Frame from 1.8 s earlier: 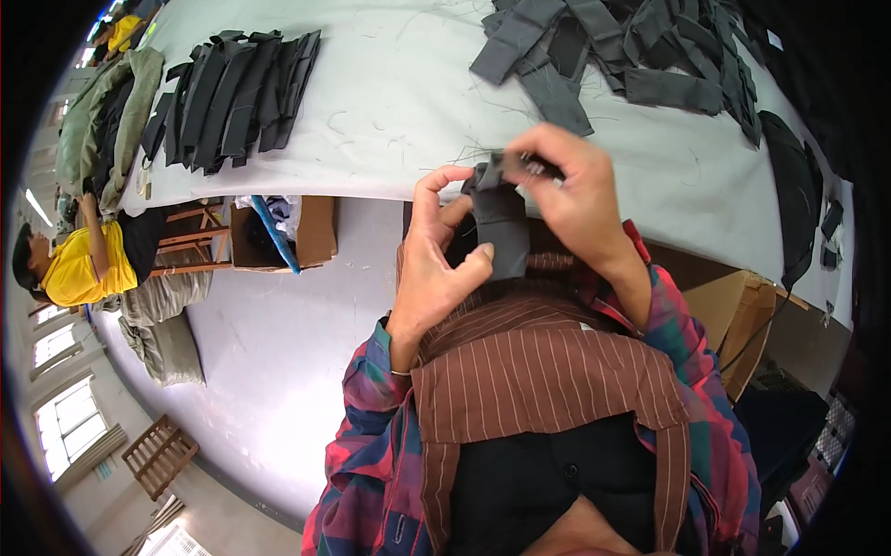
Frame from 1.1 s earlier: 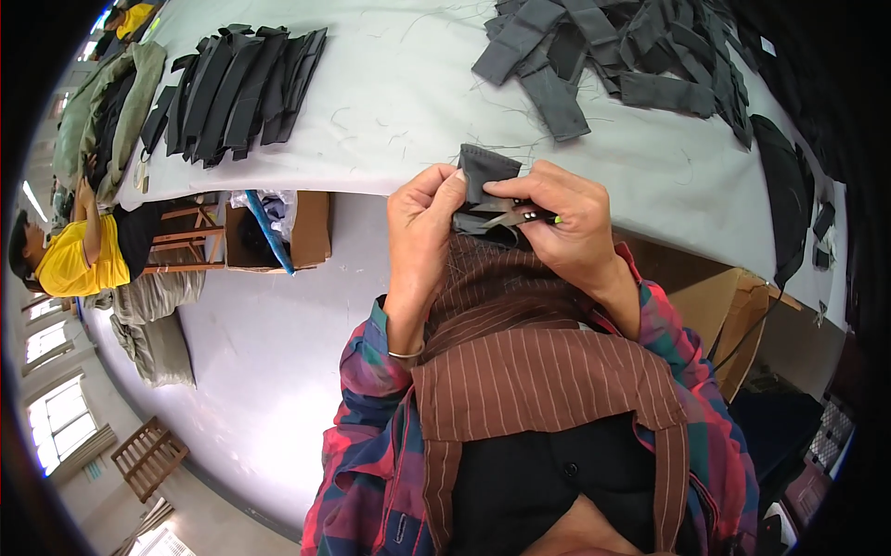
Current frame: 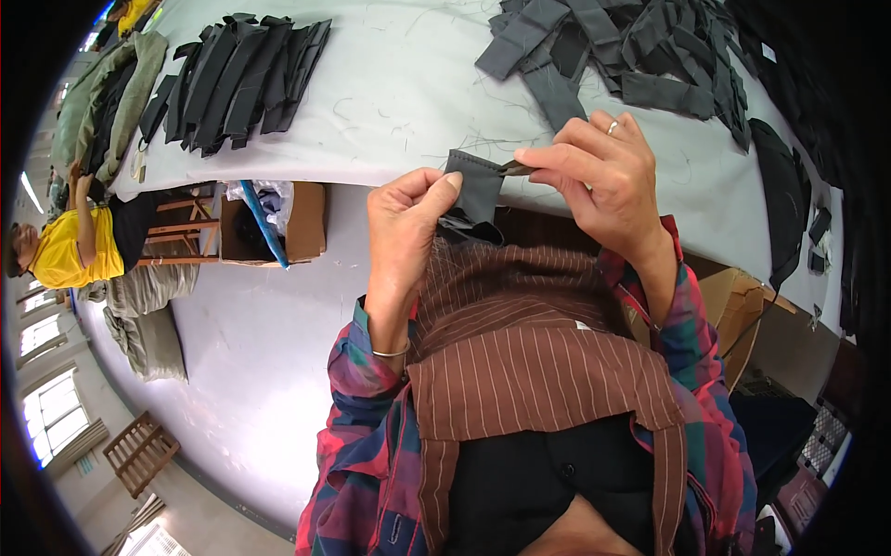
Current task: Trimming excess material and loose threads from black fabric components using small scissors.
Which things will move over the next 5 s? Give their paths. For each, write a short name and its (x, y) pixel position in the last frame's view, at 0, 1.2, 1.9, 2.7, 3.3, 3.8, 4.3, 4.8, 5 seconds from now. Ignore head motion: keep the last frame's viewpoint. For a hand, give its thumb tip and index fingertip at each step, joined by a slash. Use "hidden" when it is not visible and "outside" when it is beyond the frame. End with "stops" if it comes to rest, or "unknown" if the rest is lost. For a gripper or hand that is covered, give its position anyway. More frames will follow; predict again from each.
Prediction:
thread snips with neon yellow cord: (526, 167) (530, 190) (497, 201) (493, 234) (526, 203) (517, 176) (522, 142) (495, 185) (492, 194)
black fabric strip: (473, 195) (443, 159) (448, 143) (502, 162) (463, 146) (463, 147) (477, 170) stops
left hand: (457, 176)/(463, 192) (448, 194)/(417, 191) (470, 189)/(442, 190) (447, 171)/(465, 173) (468, 191)/(454, 152) (475, 196)/(456, 162) (480, 214)/(468, 185) (480, 211)/(470, 186) (474, 208)/(467, 187)
right hand: (535, 175)/(529, 162) (525, 201)/(519, 180) (495, 207)/(501, 193) (509, 223)/(489, 217) (508, 225)/(501, 198) (517, 184)/(519, 168) (514, 148)/(519, 137) (499, 185)/(497, 176) (494, 202)/(494, 187)

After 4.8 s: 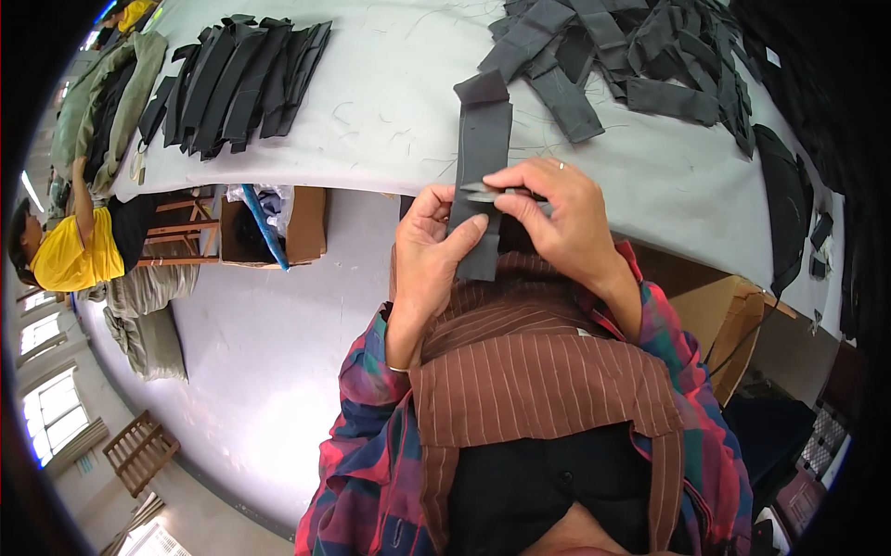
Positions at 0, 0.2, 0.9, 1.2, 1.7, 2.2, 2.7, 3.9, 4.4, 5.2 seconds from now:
thread snips with neon yellow cord: (498, 193) (496, 203) (484, 211) (485, 207) (490, 204) (492, 203) (488, 209) (478, 184) (485, 170) (509, 168)
black fabric strip: (480, 170) (480, 171) (478, 176) (476, 173) (480, 175) (480, 176) (483, 190) (474, 194) (459, 179) (469, 157)
left hand: (483, 219)/(473, 194) (477, 216)/(470, 194) (473, 220)/(467, 203) (474, 217)/(467, 204) (477, 223)/(467, 210) (474, 227)/(461, 214) (476, 232)/(469, 212) (435, 155)/(440, 174) (415, 139)/(423, 158) (426, 155)/(430, 171)
right hand: (503, 193)/(501, 184) (498, 210)/(498, 196) (488, 218)/(486, 202) (491, 215)/(493, 199) (494, 212)/(495, 196) (497, 206)/(495, 192) (495, 211)/(493, 199) (481, 188)/(485, 179) (481, 177)/(482, 166) (491, 167)/(490, 154)

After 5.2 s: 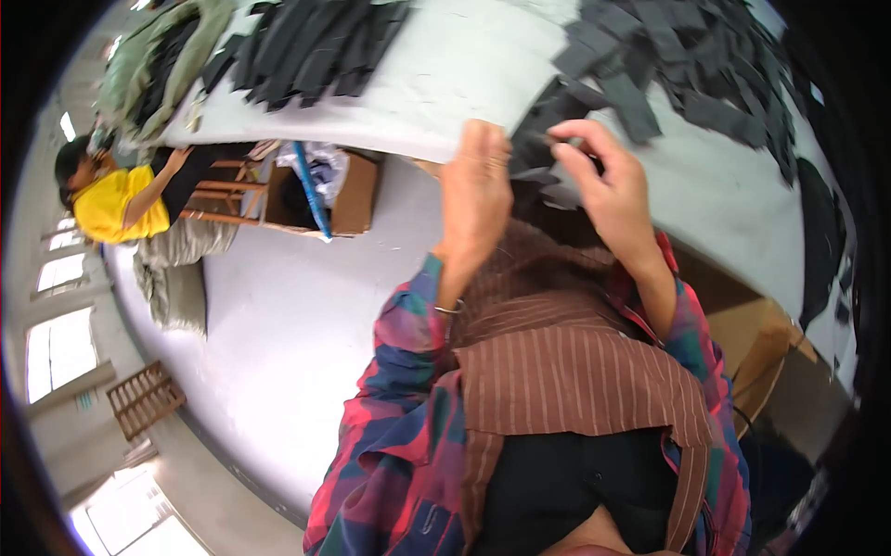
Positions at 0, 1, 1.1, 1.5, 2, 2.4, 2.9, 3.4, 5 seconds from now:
thread snips with neon yellow cord: (574, 153) (575, 159) (577, 161) (570, 156) (618, 183) (596, 184) (589, 181) (591, 183) (573, 179)
black fabric strip: (537, 139) (553, 137) (553, 137) (545, 129) (555, 135) (559, 136) (556, 133) stops
left hand: (498, 130)/(499, 147) (553, 148)/(512, 104) (555, 153)/(515, 108) (543, 144)/(522, 113) (552, 149)/(536, 118) (555, 148)/(538, 118) (556, 149)/(542, 118) (553, 148)/(538, 118) (548, 152)/(538, 120)
right hand: (558, 149)/(557, 139) (562, 165)/(557, 120) (563, 168)/(558, 122) (560, 164)/(559, 124) (603, 180)/(605, 171) (595, 184)/(602, 181) (592, 182)/(602, 182) (590, 188)/(600, 182) (563, 183)/(574, 176)

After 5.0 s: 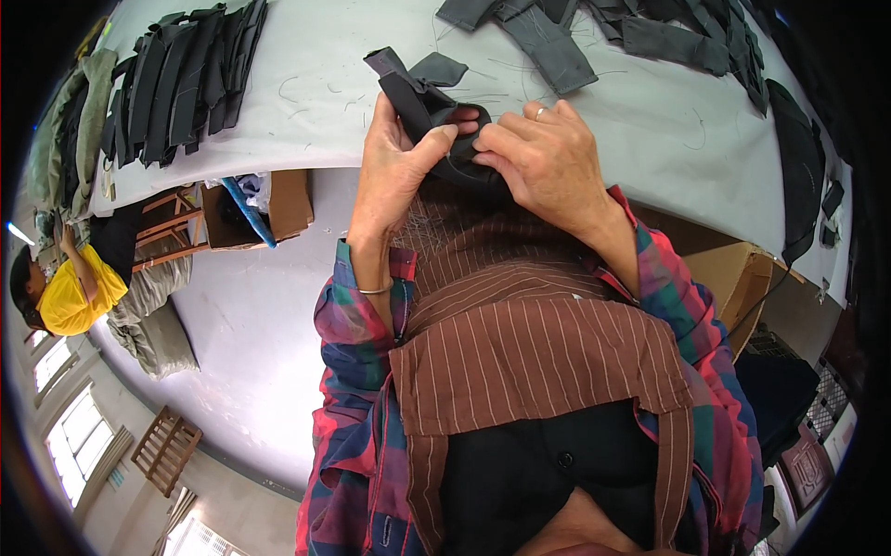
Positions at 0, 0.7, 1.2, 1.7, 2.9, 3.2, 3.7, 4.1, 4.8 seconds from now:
thread snips with neon yellow cord: (490, 150) (510, 131) (489, 133) (553, 109) (617, 90) outside outside outside outside
black fabric strip: (434, 122) (424, 109) (416, 111) (340, 134) (149, 87) stops
black fabric strip: hidden hidden hidden hidden outside outside (450, 37) (489, 43) (508, 51)
left hand: (451, 127)/(434, 89) (450, 107)/(423, 81) (435, 106)/(411, 81) (335, 139)/(326, 66) (508, 11)/outside (520, 31)/outside (433, 27)/(461, 28) (455, 30)/(518, 43) (482, 33)/(539, 53)
right hand: (479, 157)/(491, 147) (501, 135)/(514, 129) (491, 137)/(500, 129) (539, 113)/(542, 103) (589, 81)/(593, 70) outside outside outside outside

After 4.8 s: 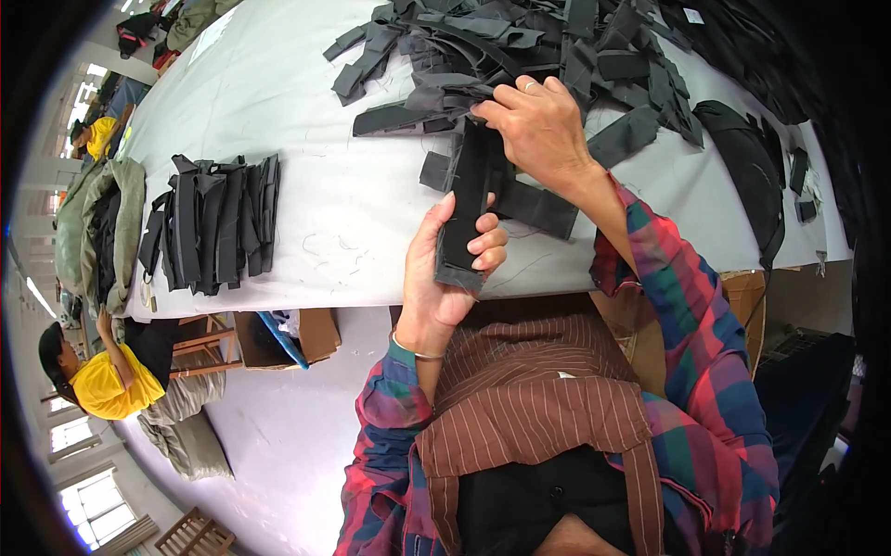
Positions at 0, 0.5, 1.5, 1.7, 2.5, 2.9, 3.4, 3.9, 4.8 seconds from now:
thread snips with neon yellow cord: (484, 117) (502, 136) (471, 236) (464, 244) (457, 244) (452, 250) (454, 299) (478, 275) (453, 273)
black fabric strip: (464, 202) (444, 232) (430, 295) (430, 296) (444, 294) (449, 296) (426, 282) (417, 282) (431, 282)
black fabric strip: (443, 103) (450, 134) stops
left hand: (442, 192)/(487, 196) (421, 229)/(463, 223) (436, 326)/(442, 289) (437, 325)/(442, 288) (452, 322)/(453, 289) (462, 330)/(459, 293) (444, 321)/(443, 299) (434, 322)/(433, 301) (441, 324)/(439, 302)
right hand: (504, 119)/(494, 118) (499, 146)/(495, 135) (464, 244)/(462, 230) (467, 248)/(460, 236) (451, 250)/(451, 238) (445, 252)/(450, 244) (453, 304)/(453, 292) (458, 281)/(460, 270) (447, 279)/(455, 270)

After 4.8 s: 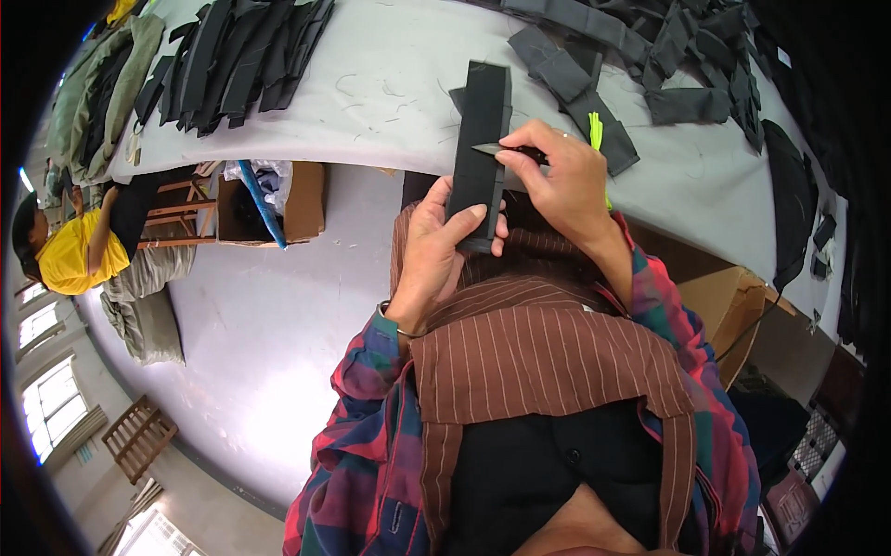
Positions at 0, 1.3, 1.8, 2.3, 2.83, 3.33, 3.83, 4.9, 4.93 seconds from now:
thread snips with neon yellow cord: (510, 152) (499, 180) (551, 171) (518, 171) (485, 202) (502, 192) (536, 133) (564, 139) (553, 146)
black fabric strip: (480, 156) (502, 156) (470, 147) (471, 151) (454, 137) (449, 148) (469, 159) (484, 163) (482, 164)
left hand: (480, 203)/(480, 181) (462, 193)/(486, 181) (440, 178)/(467, 168) (432, 174)/(469, 168) (428, 177)/(453, 147) (442, 185)/(452, 146) (481, 203)/(481, 173) (473, 204)/(487, 165) (470, 202)/(483, 162)
right hand: (501, 156)/(513, 150) (497, 185)/(513, 174) (527, 181)/(530, 157) (512, 179)/(516, 158) (485, 209)/(485, 189) (493, 207)/(494, 182) (514, 142)/(512, 142) (536, 142)/(541, 120) (533, 156)/(540, 127)

